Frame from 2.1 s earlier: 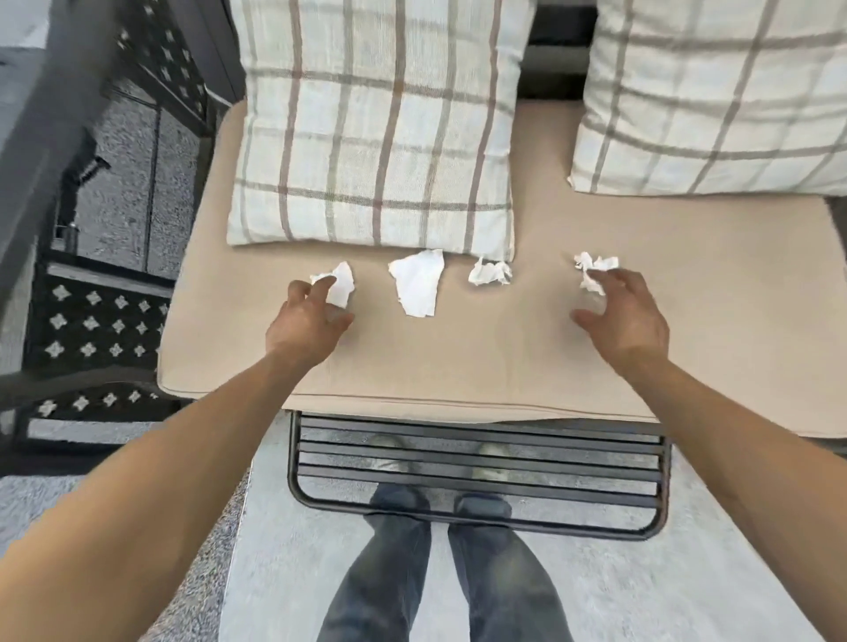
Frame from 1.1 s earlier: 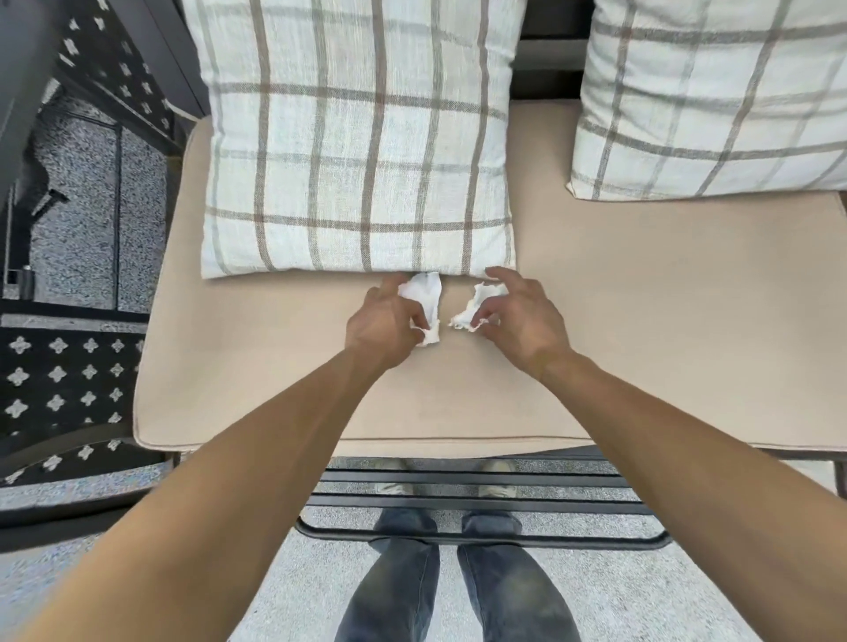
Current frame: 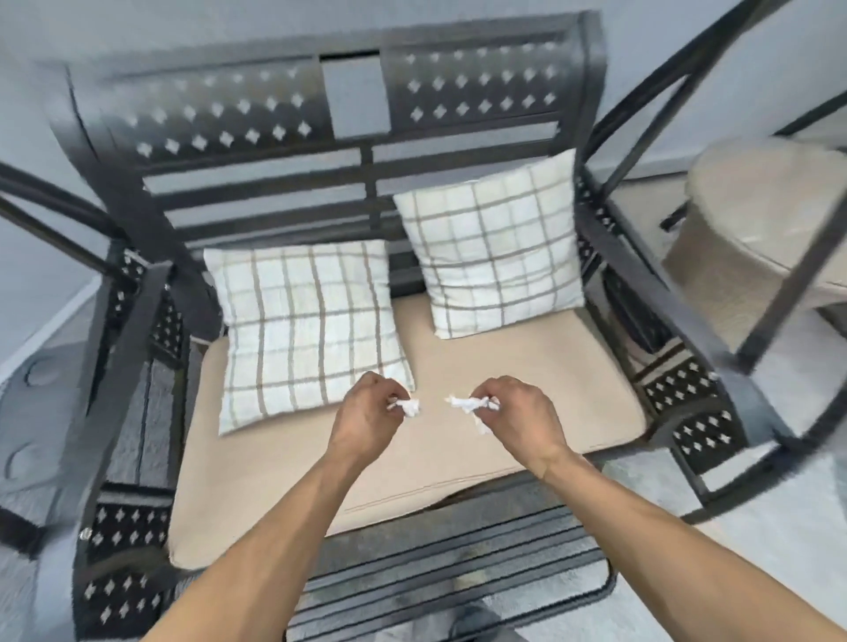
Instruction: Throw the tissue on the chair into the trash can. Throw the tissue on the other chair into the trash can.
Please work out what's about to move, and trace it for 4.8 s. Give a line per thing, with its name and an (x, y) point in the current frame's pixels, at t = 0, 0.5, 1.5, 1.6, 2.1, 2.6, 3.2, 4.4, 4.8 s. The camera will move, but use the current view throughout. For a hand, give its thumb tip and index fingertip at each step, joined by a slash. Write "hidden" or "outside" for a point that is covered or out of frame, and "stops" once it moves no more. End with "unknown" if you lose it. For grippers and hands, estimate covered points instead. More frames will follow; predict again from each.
large white tissue: (406, 406) (563, 509) hidden hidden hidden hidden hidden outside hidden
crumpled white tissue: (471, 405) (674, 585) hidden hidden hidden hidden hidden outside hidden
left hand: (397, 408)/(410, 400) (552, 519)/(566, 509) unknown
right hand: (482, 409)/(476, 403) (679, 612)/(686, 594) unknown

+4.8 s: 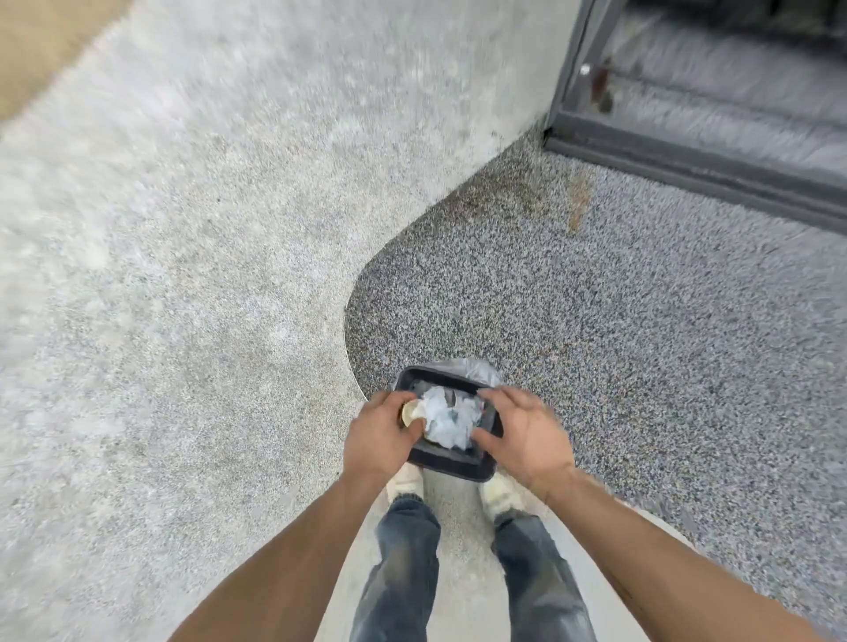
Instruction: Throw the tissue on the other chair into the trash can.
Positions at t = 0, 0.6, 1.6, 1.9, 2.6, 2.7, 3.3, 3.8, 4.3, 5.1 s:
left hand: (423, 420)/(414, 394) outside unknown
right hand: (474, 427)/(483, 385) outside/(227, 448) unknown

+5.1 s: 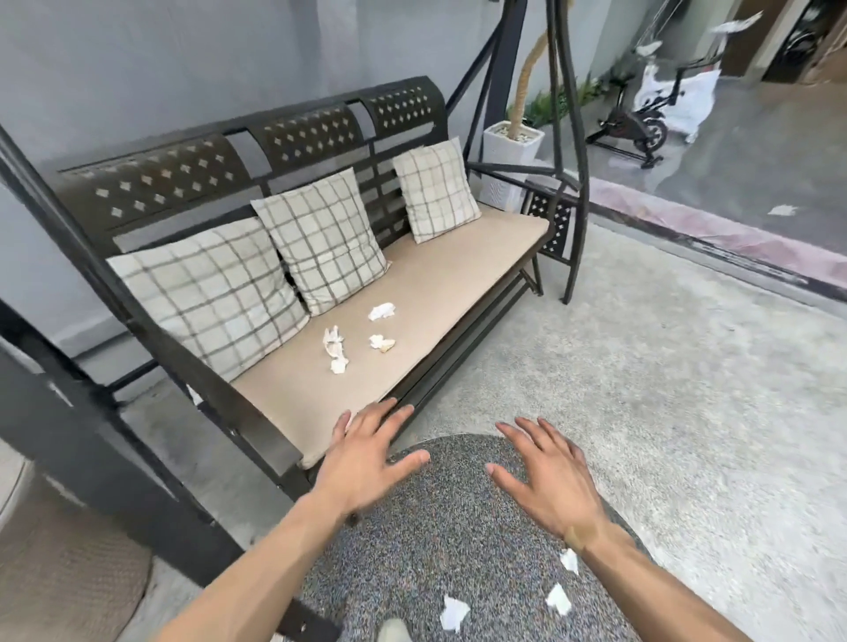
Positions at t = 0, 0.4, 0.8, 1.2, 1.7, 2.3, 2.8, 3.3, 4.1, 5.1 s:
long twisted white tissue: (337, 357) (337, 357) (337, 357) (337, 357) (337, 357) (337, 357) (335, 350) (340, 355) (344, 337) hidden
stained crumpled tissue: (381, 343) (381, 343) (381, 343) (381, 343) (381, 343) (381, 343) (380, 343) (378, 345) (378, 319) (338, 245)
ragged white tissue: (331, 338) (331, 338) (331, 338) (331, 338) (331, 338) (331, 338) (331, 338) (331, 338) (338, 332) (306, 277)
left hand: (426, 450)/(409, 400) (394, 365)/(380, 338) (393, 309)/(371, 295) (370, 305)/(346, 293) (336, 310)/(315, 300) (335, 339)/(321, 321) (343, 361)/(337, 350) (341, 356)/(339, 358) (339, 339)/(338, 339) (305, 276)/(307, 271)
right hand: (490, 462)/(502, 416) (448, 363)/(456, 335) (439, 299)/(437, 281) (431, 278)/(422, 264) (389, 279)/(380, 266) (384, 309)/(373, 299) (391, 347)/(374, 340) (382, 344)/(379, 344) (381, 317)/(378, 318) (343, 248)/(334, 246)

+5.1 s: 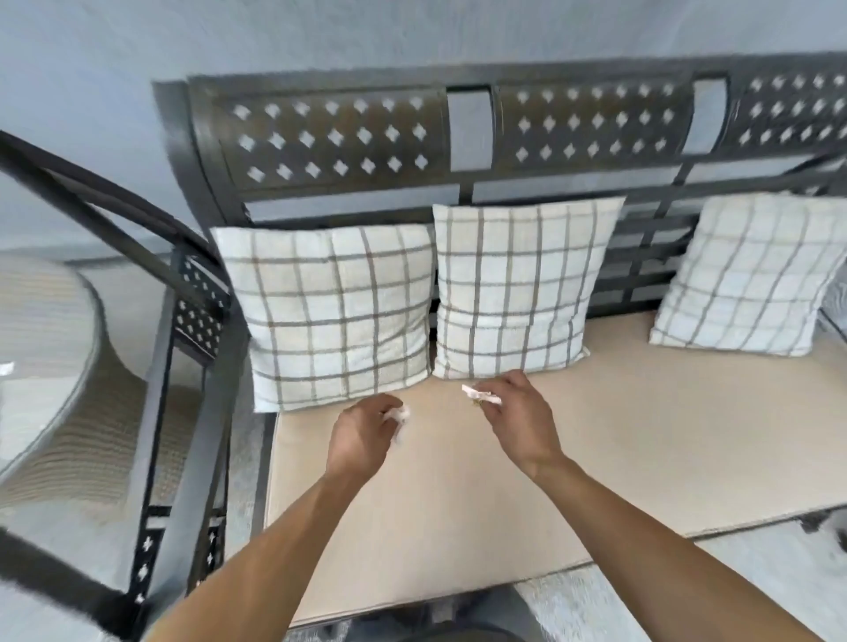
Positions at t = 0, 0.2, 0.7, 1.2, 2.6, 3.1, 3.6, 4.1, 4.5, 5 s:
stained crumpled tissue: (479, 394) (442, 405) (360, 501) outside hidden hidden hidden hidden hidden hidden
ragged white tissue: (398, 417) (364, 435) (252, 595) outside hidden hidden hidden hidden hidden hidden
left hand: (395, 419)/(401, 414) (357, 440)/(366, 432) (244, 619)/(251, 589) outside unknown
right hand: (483, 404)/(473, 389) (445, 411)/(432, 398) (373, 506)/(349, 503) outside unknown

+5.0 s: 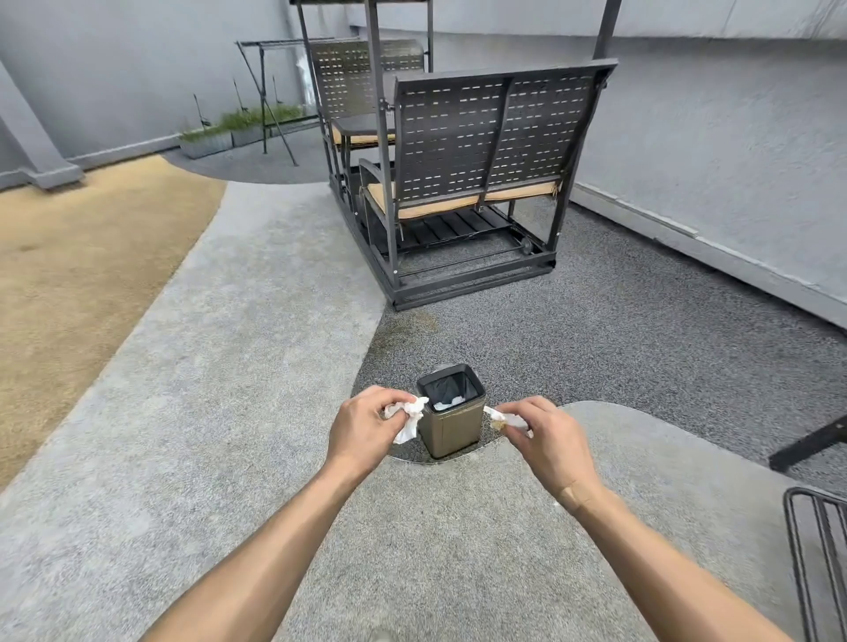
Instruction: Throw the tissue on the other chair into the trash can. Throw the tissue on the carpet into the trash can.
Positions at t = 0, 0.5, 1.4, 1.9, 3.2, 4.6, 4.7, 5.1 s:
stained crumpled tissue: (500, 421) (472, 305) (478, 261) (471, 301) hidden hidden hidden hidden
ragged white tissue: (409, 414) (417, 301) (446, 260) (437, 299) hidden hidden hidden hidden
left hand: (410, 408)/(417, 398) (417, 299)/(423, 291) (444, 258)/(448, 254) (435, 297)/(438, 295) (433, 357)/(432, 353) (632, 275)/(654, 247) (669, 303)/(701, 273) outside
right hand: (500, 425)/(495, 410) (471, 311)/(469, 302) (477, 262)/(474, 257) (473, 302)/(468, 298) (454, 352)/(456, 346) (675, 308)/(723, 291) (719, 345)/(780, 335) outside

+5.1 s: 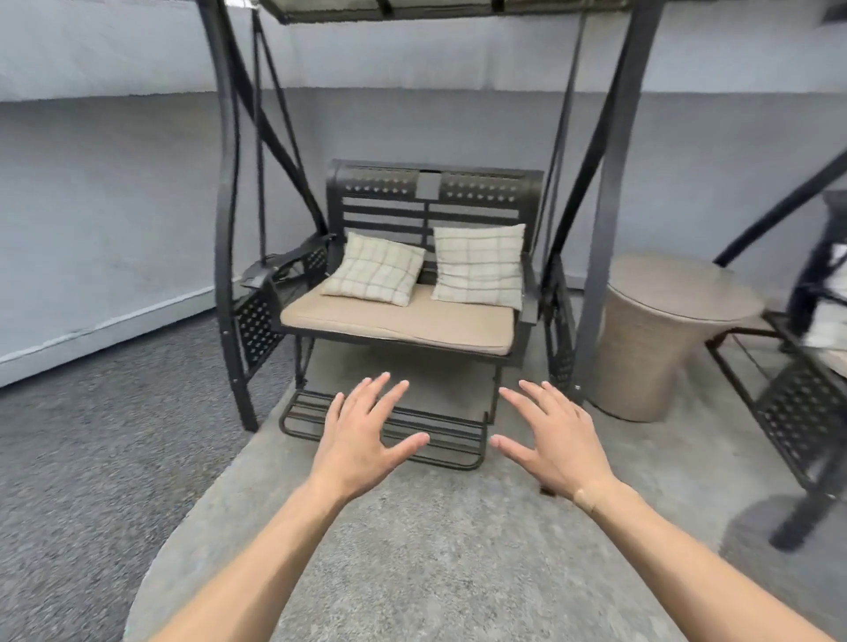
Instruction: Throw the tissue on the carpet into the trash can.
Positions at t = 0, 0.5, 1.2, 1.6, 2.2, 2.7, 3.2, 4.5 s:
left hand: (424, 434)/(404, 378) (600, 409)/(603, 365) outside outside outside outside outside outside
right hand: (495, 436)/(505, 387) (662, 452)/(697, 420) outside outside outside outside outside outside

